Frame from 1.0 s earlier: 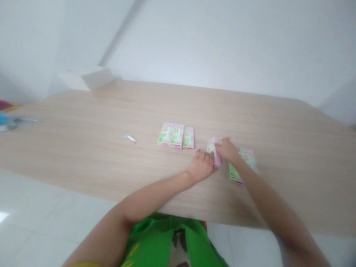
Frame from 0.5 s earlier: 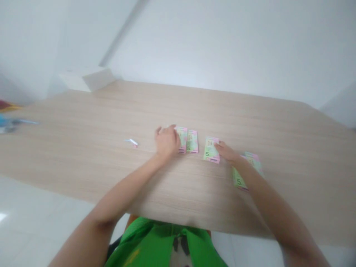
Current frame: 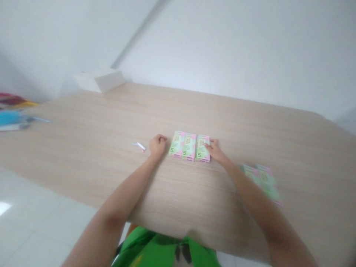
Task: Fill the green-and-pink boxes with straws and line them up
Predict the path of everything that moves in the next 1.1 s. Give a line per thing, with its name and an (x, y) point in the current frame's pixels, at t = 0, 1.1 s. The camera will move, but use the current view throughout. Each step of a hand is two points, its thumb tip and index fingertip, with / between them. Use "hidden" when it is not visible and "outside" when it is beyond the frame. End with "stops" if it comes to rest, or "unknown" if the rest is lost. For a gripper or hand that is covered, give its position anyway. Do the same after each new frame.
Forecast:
left hand: (162, 139)/(166, 139) (258, 210)/(257, 197)
right hand: (205, 141)/(209, 138) (266, 172)/(268, 175)

